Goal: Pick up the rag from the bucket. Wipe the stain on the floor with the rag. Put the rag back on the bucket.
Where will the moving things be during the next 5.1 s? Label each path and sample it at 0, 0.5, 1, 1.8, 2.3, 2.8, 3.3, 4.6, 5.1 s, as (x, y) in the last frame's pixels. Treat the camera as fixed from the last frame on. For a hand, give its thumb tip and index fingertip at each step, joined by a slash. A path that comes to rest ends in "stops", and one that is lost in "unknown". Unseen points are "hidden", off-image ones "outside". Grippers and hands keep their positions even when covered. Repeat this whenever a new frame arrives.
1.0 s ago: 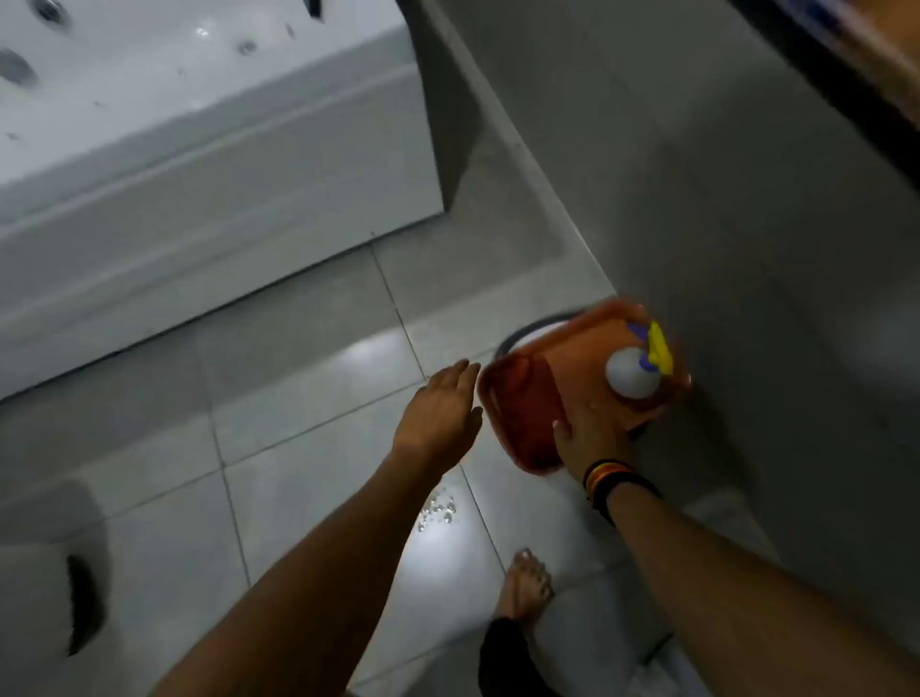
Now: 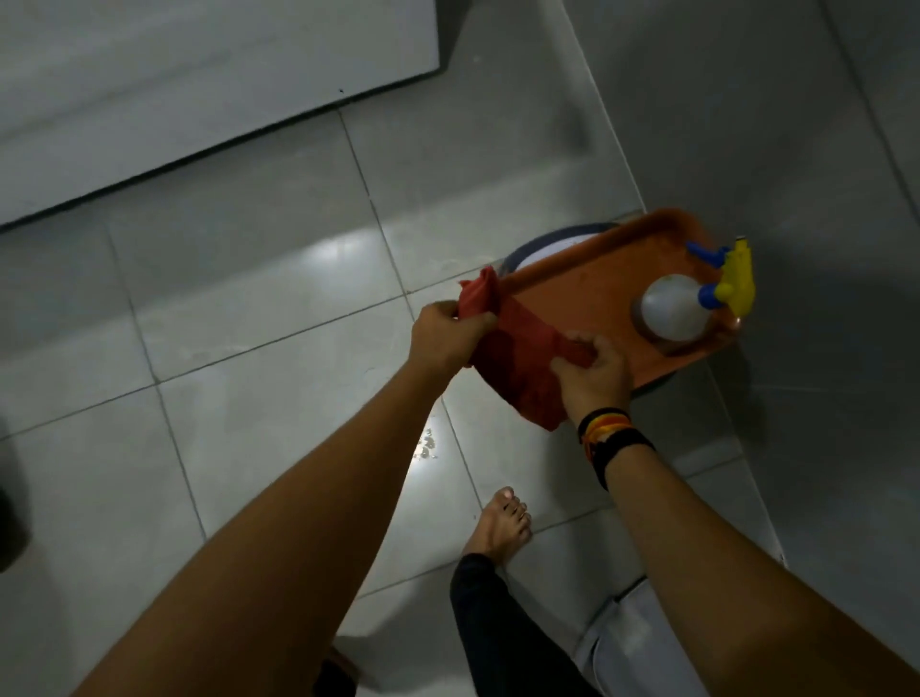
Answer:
red rag: (520, 355) (366, 518) (422, 474) (409, 420) (417, 439) (394, 458) (321, 421) (349, 513) (368, 499)
left hand: (492, 322)/(480, 323) (349, 538)/(337, 508) (373, 498)/(326, 466) (353, 481)/(289, 434) (350, 486)/(289, 434) (350, 485)/(287, 433) (350, 481)/(285, 434) (315, 520)/(289, 464) (351, 512)/(347, 500)
right hand: (555, 364)/(563, 342) (414, 496)/(414, 473) (422, 463)/(452, 439) (401, 406)/(428, 385) (412, 429)/(433, 404) (390, 457)/(394, 423) (316, 424)/(308, 395) (344, 483)/(348, 474) (409, 473)/(405, 468)

